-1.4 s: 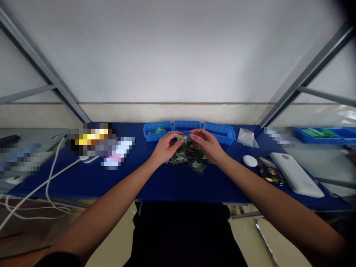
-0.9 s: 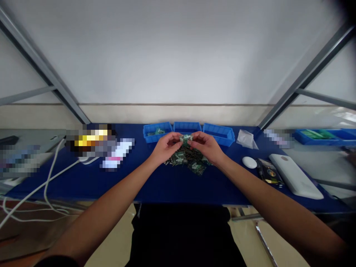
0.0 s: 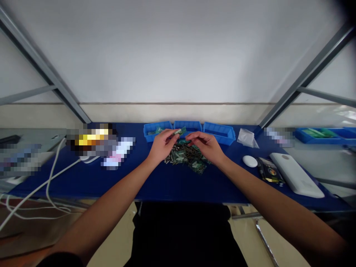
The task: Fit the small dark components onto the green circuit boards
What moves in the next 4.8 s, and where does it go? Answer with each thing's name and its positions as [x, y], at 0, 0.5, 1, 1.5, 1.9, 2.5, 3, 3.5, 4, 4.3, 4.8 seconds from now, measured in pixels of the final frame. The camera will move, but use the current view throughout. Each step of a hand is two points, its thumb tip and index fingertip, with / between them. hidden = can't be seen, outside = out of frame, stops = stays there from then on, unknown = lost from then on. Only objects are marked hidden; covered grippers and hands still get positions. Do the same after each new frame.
small green circuit board: [180, 132] [163, 131] [160, 130] stops
left hand: [178, 136]/[181, 131] [161, 133]/[166, 128] [172, 145]/[175, 144] [181, 145]/[179, 141] [184, 144]/[180, 138] [186, 145]/[186, 141] [184, 145]/[186, 144] [184, 142]/[182, 137] [186, 145]/[189, 140] [183, 144]/[185, 141] [181, 144]/[187, 143]
right hand: [192, 138]/[187, 140] [189, 144]/[184, 143] [189, 143]/[185, 142] [187, 145]/[184, 140] [187, 146]/[185, 144] [188, 144]/[186, 144] [187, 145]/[187, 144] [189, 146]/[184, 140] [188, 144]/[188, 143] [186, 146]/[184, 145] [184, 146]/[186, 147]

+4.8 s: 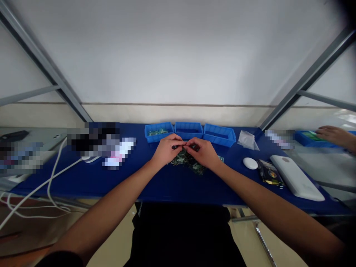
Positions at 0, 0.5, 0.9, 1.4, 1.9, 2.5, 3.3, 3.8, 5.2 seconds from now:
right hand: [185, 147]/[187, 148] [188, 148]/[186, 142] [188, 145]/[187, 143] [188, 146]/[185, 145] [187, 145]/[188, 145] [189, 148]/[188, 142] [187, 146]/[186, 145] [187, 146]/[186, 145] [193, 137]/[190, 137]

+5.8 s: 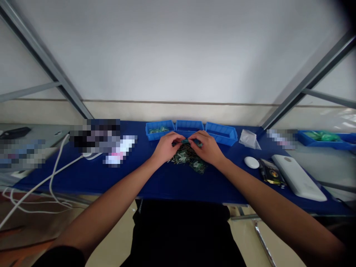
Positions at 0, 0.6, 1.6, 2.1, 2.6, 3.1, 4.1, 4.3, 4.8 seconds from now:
left hand: [180, 144]/[185, 140] [185, 142]/[185, 137] [187, 142]/[186, 138] [185, 143]/[187, 139] [188, 144]/[186, 137] [186, 142]/[192, 137] [186, 142]/[185, 138] [188, 143]/[187, 134] [187, 142]/[189, 138]

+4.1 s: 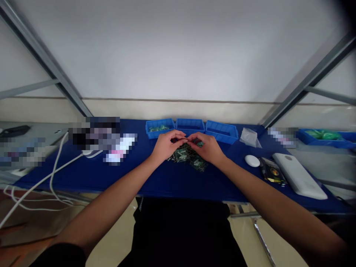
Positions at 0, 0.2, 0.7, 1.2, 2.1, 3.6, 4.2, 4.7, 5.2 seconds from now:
left hand: [186, 140]/[186, 136] [189, 141]/[187, 133] [187, 140]/[190, 136] [187, 143]/[179, 142] [188, 141]/[186, 132] [187, 142]/[185, 136] [187, 141]/[186, 133] [187, 140]/[191, 136] [185, 140]/[183, 138]
right hand: [189, 142]/[189, 141] [191, 144]/[188, 134] [190, 142]/[189, 138] [191, 141]/[188, 140] [193, 139]/[189, 134] [190, 142]/[189, 141] [191, 145]/[186, 135] [192, 139]/[191, 138] [189, 143]/[186, 140]

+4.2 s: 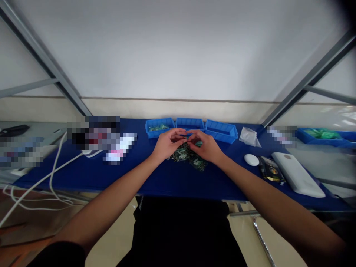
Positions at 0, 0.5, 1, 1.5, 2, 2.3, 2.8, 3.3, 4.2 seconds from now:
small dark component: [187, 139] [188, 136] [185, 138] [185, 140] [192, 136] [213, 117] hidden hidden hidden
left hand: [186, 141]/[185, 132] [187, 140]/[191, 136] [184, 139]/[183, 137] [186, 144]/[183, 140] [183, 134]/[182, 131] [183, 142]/[183, 138] [182, 144]/[184, 140] [177, 145]/[183, 141] [185, 141]/[186, 138]
right hand: [191, 144]/[186, 135] [192, 139]/[190, 138] [189, 143]/[185, 140] [191, 141]/[186, 141] [197, 137]/[193, 138] [216, 123]/[212, 122] [215, 126]/[213, 124] [201, 133]/[198, 132] [190, 141]/[187, 139]

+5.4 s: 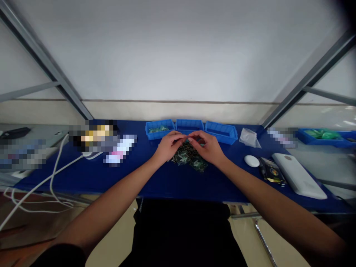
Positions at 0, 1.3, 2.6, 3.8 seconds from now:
small dark component: [187, 137] [189, 138] [188, 141] [186, 145]
right hand: [190, 140]/[189, 139] [191, 140]/[191, 138] [189, 143]/[190, 141] [190, 148]/[188, 148]

